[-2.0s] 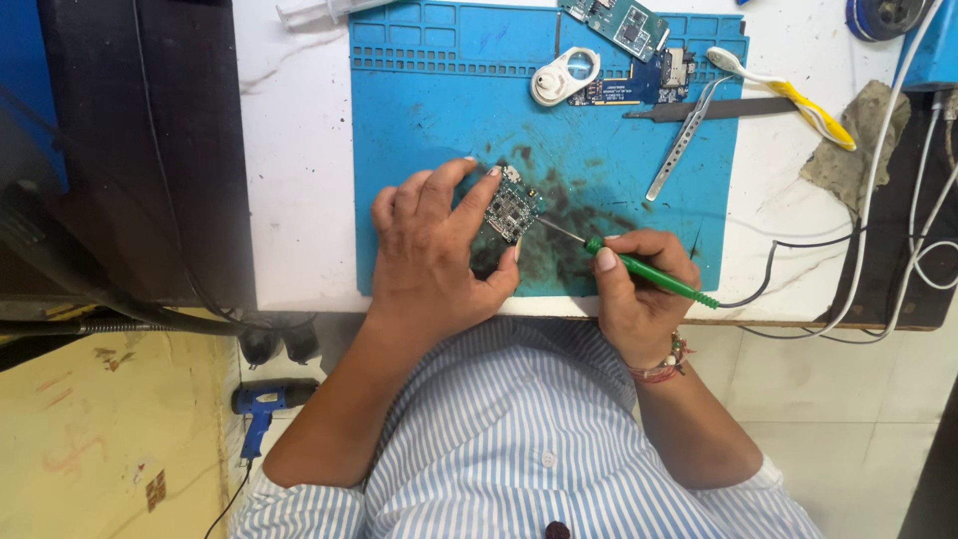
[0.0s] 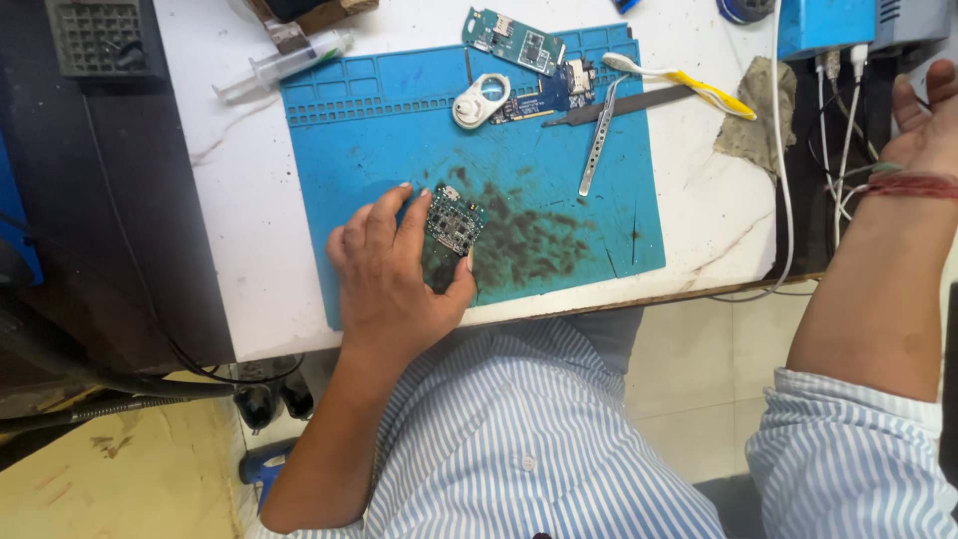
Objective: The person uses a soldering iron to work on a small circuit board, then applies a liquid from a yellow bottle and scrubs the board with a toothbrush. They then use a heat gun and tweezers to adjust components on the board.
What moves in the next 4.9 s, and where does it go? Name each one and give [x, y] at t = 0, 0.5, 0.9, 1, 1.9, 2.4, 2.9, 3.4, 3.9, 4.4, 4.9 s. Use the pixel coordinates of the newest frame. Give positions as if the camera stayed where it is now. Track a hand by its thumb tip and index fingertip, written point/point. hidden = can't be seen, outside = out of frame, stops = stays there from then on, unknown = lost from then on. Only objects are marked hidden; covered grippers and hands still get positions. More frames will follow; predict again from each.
yellow needle-tip bottle: hidden hidden hidden [902, 14] [499, 222] [501, 222] [548, 249] [505, 206] [508, 231] [511, 251] [366, 277]
left hand: [464, 263]/[422, 196] [462, 265]/[422, 198] [463, 263]/[421, 198] [464, 263]/[421, 197] [459, 263]/[418, 196] [461, 263]/[420, 196] [463, 262]/[424, 197] [461, 258]/[420, 192] [461, 261]/[421, 196] [461, 261]/[418, 195] [411, 271]/[382, 238]

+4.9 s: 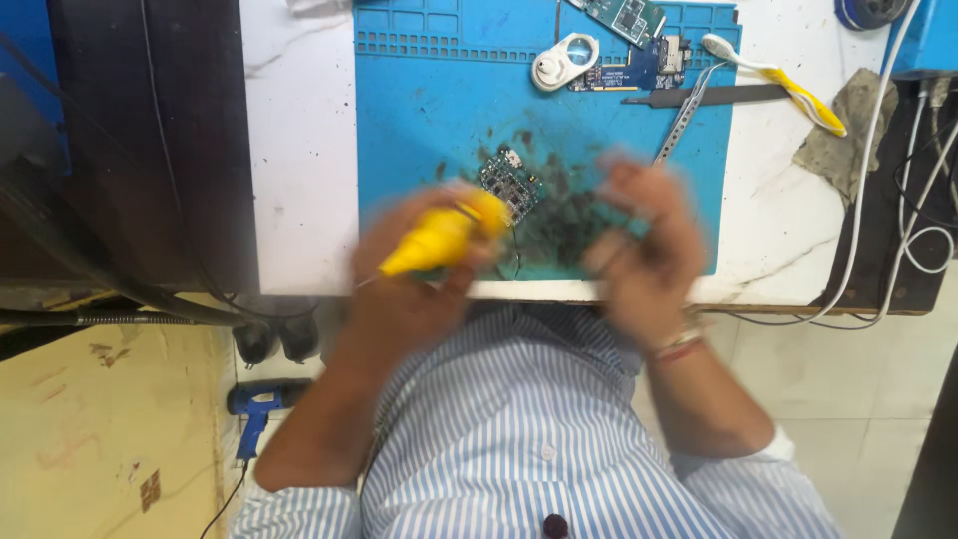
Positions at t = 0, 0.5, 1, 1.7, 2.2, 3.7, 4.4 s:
yellow needle-tip bottle: [446, 234] [281, 117] [364, 108] stops
yellow and white toothbrush: [780, 79] [816, 63] [549, 218] [553, 229] [558, 227] [569, 211] [568, 202]
left hand: [477, 237]/[450, 197] [339, 127]/[219, 73] [504, 233]/[473, 151] [506, 228]/[495, 161] [508, 227]/[496, 159] [514, 247]/[502, 172] [512, 248]/[500, 173]
right hand: [605, 226]/[625, 176] [810, 82]/[808, 64] [565, 250]/[551, 222] [586, 280]/[550, 230] [591, 278]/[557, 227] [574, 216]/[616, 200] [566, 214]/[612, 195]

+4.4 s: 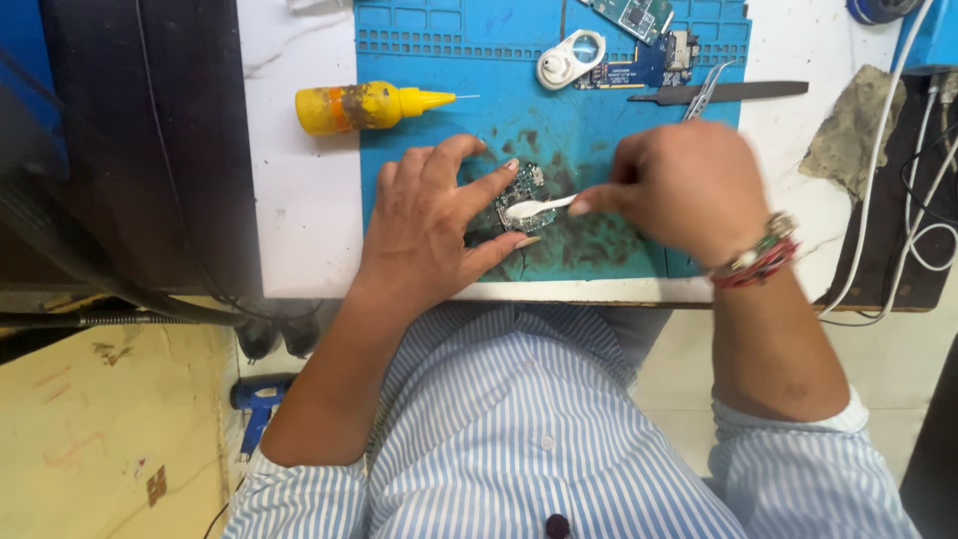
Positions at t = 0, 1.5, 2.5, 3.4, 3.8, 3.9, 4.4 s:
yellow and white toothbrush: [576, 199] [594, 201] [589, 166] [560, 211] [587, 176] [559, 207] [555, 220]
right hand: [575, 212]/[621, 192] [588, 214]/[636, 194] [582, 185]/[629, 162] [573, 214]/[618, 184] [579, 197]/[627, 173] [567, 211]/[614, 190] [566, 224]/[605, 195]

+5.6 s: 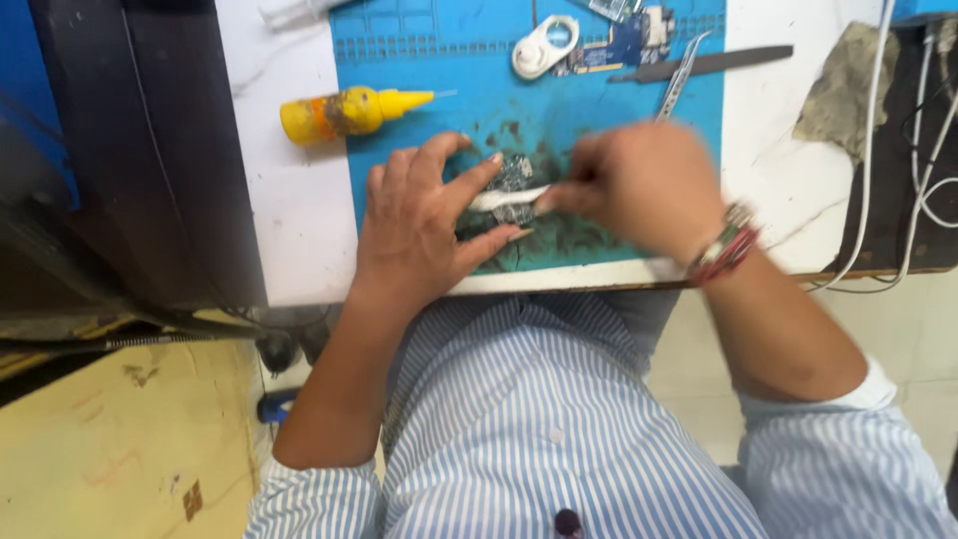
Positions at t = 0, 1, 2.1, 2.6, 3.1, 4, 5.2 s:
yellow and white toothbrush: [545, 192] [660, 38] stops
metal tweezers: [677, 85] [705, 89] [592, 206] [564, 179] [591, 176] [577, 200] [576, 194]
black and yellow heat gun: hidden hidden [59, 250] [364, 82] [341, 107] stops
left hand: [510, 237]/[491, 161] [76, 322]/[140, 267] [35, 345]/[65, 282] outside/[338, 45] [321, 40]/[335, 75] [336, 47]/[352, 79] [333, 41]/[349, 72]
right hand: [548, 205]/[589, 180] [700, 125]/[714, 136] [539, 231]/[575, 172] [526, 218]/[544, 159] [559, 200]/[575, 157] [564, 191]/[555, 163] [555, 187]/[557, 164]

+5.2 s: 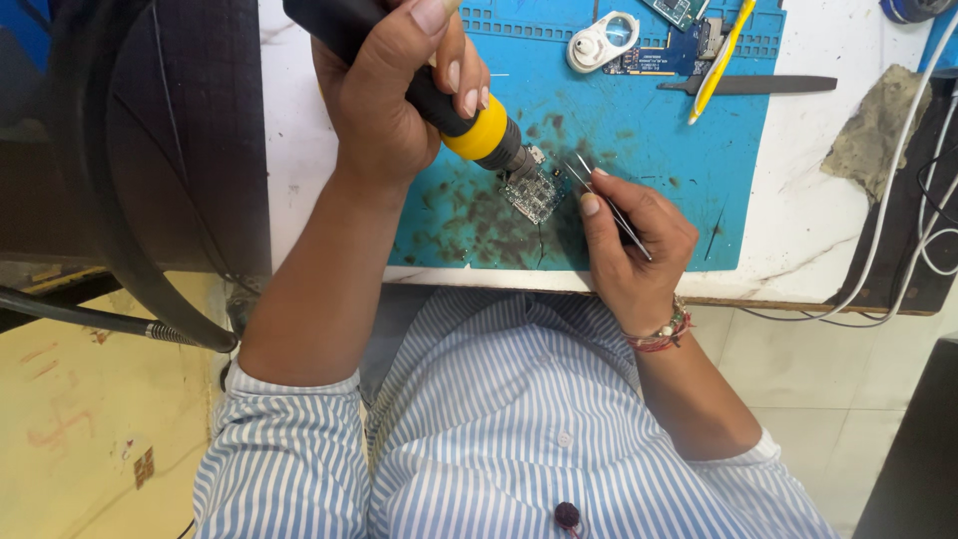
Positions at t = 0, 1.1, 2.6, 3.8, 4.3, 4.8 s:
left hand: [422, 8]/[429, 45] [422, 8]/[432, 59] [424, 11]/[433, 64] stops
right hand: [594, 198]/[599, 175] [579, 215]/[582, 195] stops

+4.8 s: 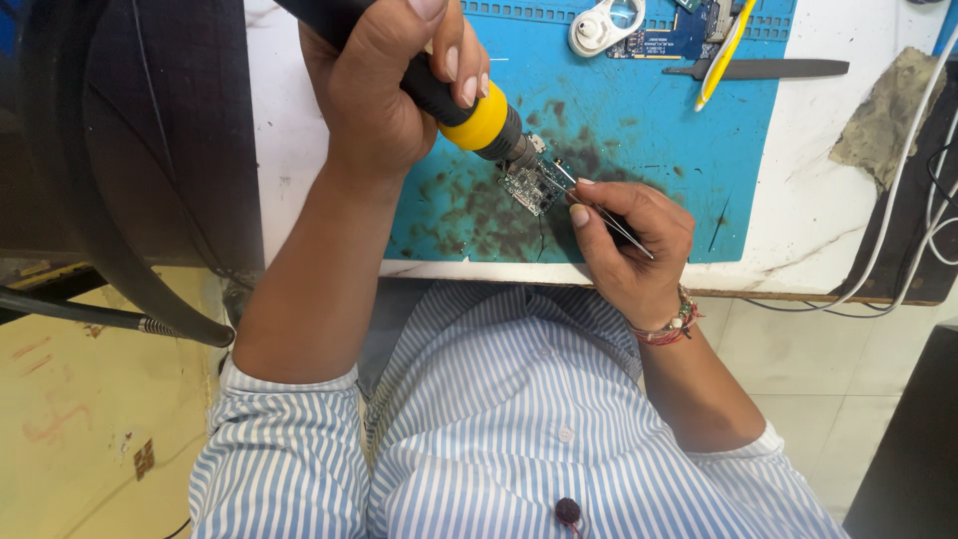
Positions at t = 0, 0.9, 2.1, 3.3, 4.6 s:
metal tweezers: [602, 211] [613, 207] [617, 203] [608, 211] [620, 200]
black and yellow heat gun: [419, 78] [414, 77] outside hidden hidden
left hand: outside/[428, 50] outside/[420, 48] outside/[64, 167] [534, 218]/[506, 136] [536, 218]/[507, 134]
right hand: [582, 207]/[584, 186] [595, 203]/[598, 182] [600, 199]/[606, 176] [592, 203]/[594, 185] [603, 188]/[605, 174]

